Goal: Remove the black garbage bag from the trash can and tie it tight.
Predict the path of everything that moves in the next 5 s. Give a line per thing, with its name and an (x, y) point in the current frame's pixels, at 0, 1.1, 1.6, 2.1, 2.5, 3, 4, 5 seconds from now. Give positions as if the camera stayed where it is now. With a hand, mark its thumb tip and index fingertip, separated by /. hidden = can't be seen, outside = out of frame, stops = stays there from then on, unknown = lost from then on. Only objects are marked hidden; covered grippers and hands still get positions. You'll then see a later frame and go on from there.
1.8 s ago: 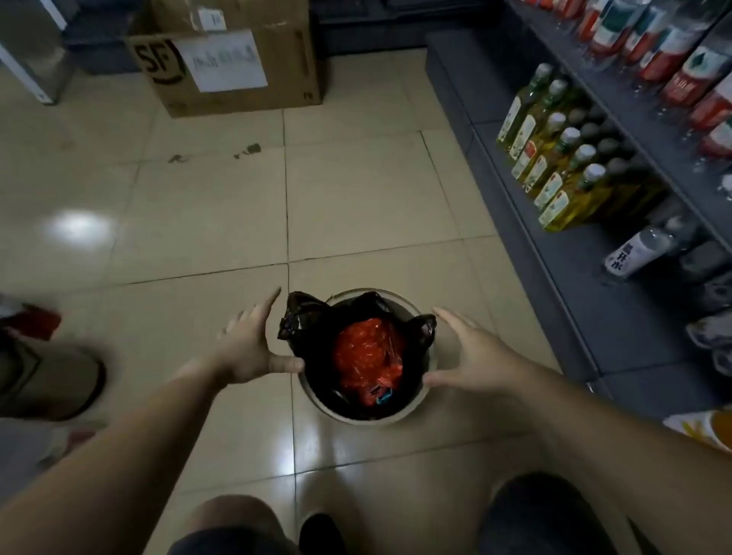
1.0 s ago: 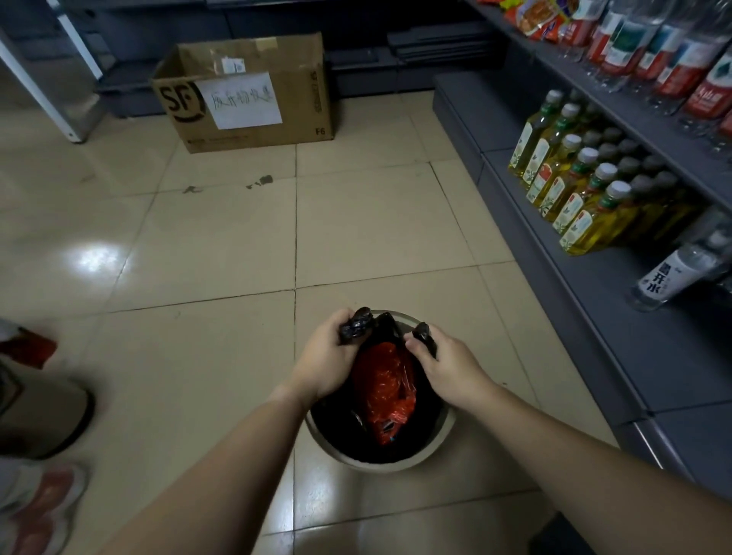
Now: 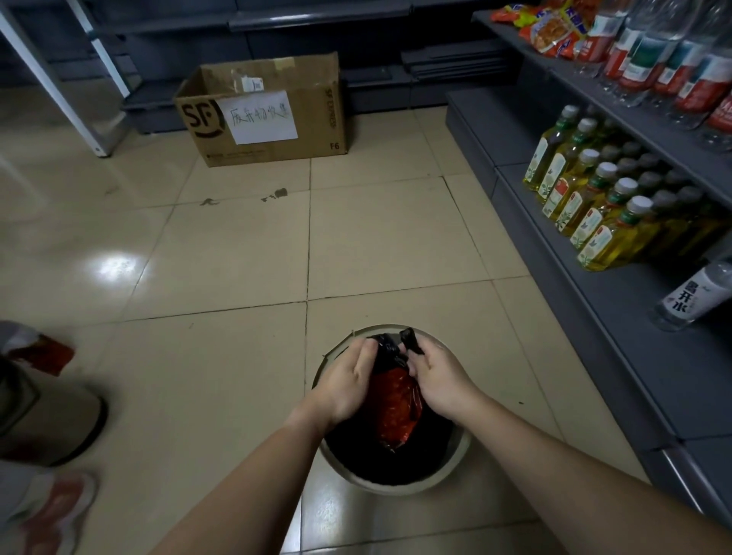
left hand: (372, 338)/(388, 347) (398, 373)/(401, 368) (385, 358)/(379, 367) (371, 372)/(376, 378) (380, 373)/(378, 374) (377, 372)/(378, 386) (354, 353)/(356, 362) (345, 347)/(347, 354)
right hand: (410, 351)/(394, 352) (396, 377)/(394, 364) (388, 393)/(396, 352) (386, 378)/(379, 360) (390, 374)/(383, 379) (390, 378)/(388, 361) (437, 397)/(431, 398) (484, 394)/(485, 398)

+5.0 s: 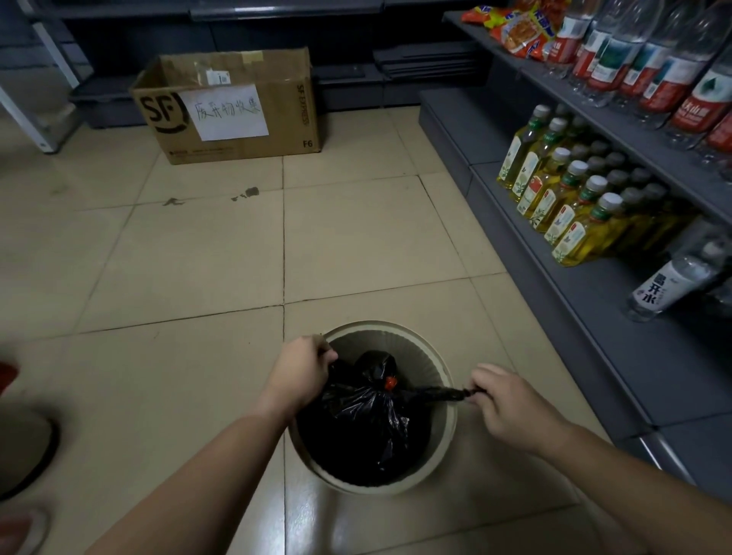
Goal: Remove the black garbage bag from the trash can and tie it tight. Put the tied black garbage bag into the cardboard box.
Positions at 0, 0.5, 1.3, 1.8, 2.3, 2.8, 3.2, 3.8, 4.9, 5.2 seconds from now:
black garbage bag: (367, 419) (372, 422) (361, 423) (352, 409) (217, 120) hidden outside outside (209, 4) (224, 50)
left hand: (329, 352)/(331, 360) (382, 363)/(377, 356) (306, 466)/(296, 358) (307, 463)/(298, 359) (232, 382)/(207, 260) unknown
right hand: (474, 395)/(477, 399) (378, 362)/(378, 343) (369, 381)/(381, 391) (396, 383)/(398, 389) (339, 144)/(363, 164) unknown

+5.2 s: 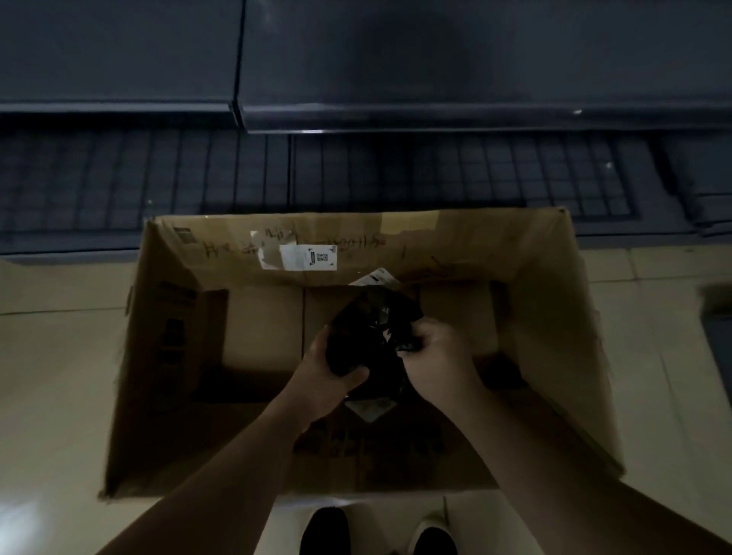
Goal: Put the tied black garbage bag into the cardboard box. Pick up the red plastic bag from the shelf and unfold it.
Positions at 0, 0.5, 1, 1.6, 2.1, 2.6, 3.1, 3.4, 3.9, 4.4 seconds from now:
black garbage bag: (374, 341) (373, 341) outside hidden hidden hidden hidden hidden hidden hidden
right hand: (398, 343)/(397, 350) (391, 345)/(386, 328) unknown

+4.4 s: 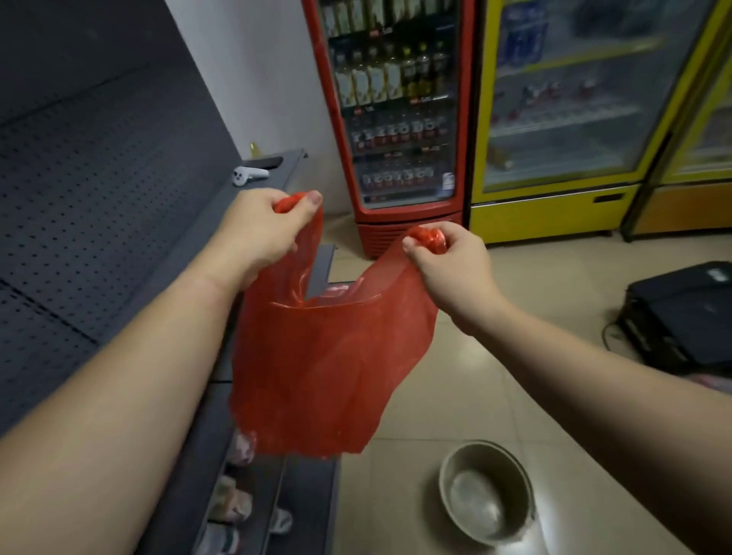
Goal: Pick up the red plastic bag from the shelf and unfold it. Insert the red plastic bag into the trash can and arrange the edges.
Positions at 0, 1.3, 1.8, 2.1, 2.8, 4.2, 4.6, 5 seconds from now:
red plastic bag: (326, 355) (498, 490) (490, 506) (490, 505) (489, 504) (485, 513) (483, 507) (489, 515)
left hand: (314, 185)/(300, 224) (460, 450)/(461, 453) (455, 469)/(457, 473) (435, 466)/(438, 472) (456, 479)/(460, 467) (453, 545)/(449, 541) (447, 541)/(450, 536) (451, 502)/(449, 486)
right hand: (404, 238)/(409, 240) (528, 457)/(528, 450) (514, 474)/(516, 470) (528, 474)/(525, 466) (523, 495)/(510, 477) (546, 551)/(547, 551) (543, 545)/(542, 543) (534, 511)/(539, 498)

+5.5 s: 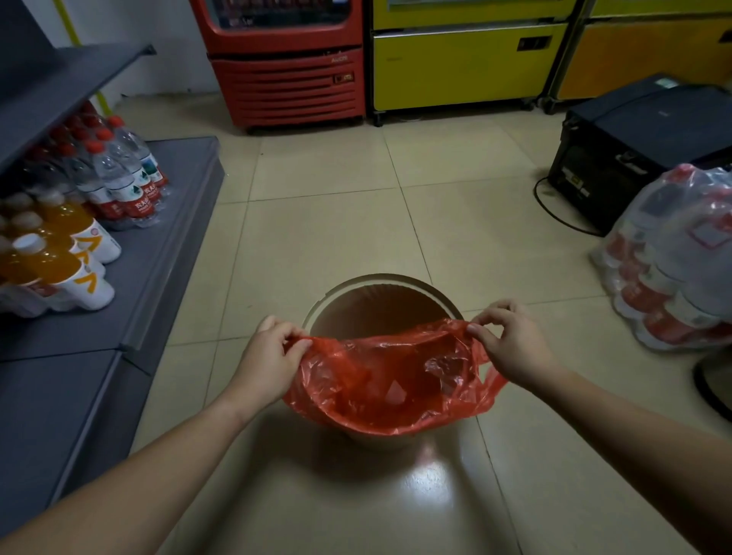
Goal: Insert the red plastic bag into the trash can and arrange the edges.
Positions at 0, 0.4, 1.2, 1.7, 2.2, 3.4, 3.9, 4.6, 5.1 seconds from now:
red plastic bag: (391, 379) (389, 366) stops
left hand: (308, 338)/(308, 342) (302, 304)/(305, 310) (339, 300)/(332, 307) (338, 280)/(333, 288) (343, 290)/(338, 301) (298, 323)/(296, 346) (286, 352)/(299, 356) (302, 322)/(303, 338) (305, 334)/(310, 344)
right hand: (467, 328)/(471, 333) (456, 293)/(457, 304) (427, 288)/(430, 292) (426, 272)/(429, 281) (423, 282)/(426, 293) (461, 308)/(471, 325) (463, 319)/(472, 336) (471, 308)/(480, 331) (469, 318)/(473, 340)

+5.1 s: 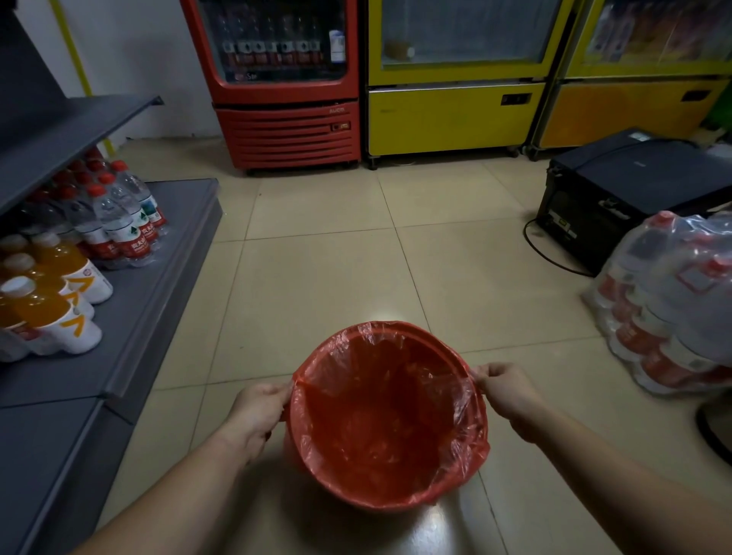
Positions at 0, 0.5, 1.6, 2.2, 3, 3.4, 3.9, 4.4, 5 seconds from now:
red plastic bag: (387, 414) (383, 414) (388, 414) (391, 410) (394, 412) (392, 426) (392, 431) stops
left hand: (299, 382)/(304, 393) (310, 425)/(294, 456) (303, 423)/(309, 437) (305, 438)/(318, 441) (322, 353)/(320, 353) (314, 366)/(314, 368) (347, 339)/(344, 347) (343, 352)/(340, 354) (309, 407)/(299, 421)
right hand: (468, 365)/(473, 388) (466, 404)/(488, 432) (480, 415)/(480, 439) (487, 426)/(472, 440) (457, 346)/(462, 358) (457, 363)/(458, 370) (419, 338)/(425, 344) (419, 340)/(427, 347) (472, 399)/(496, 417)

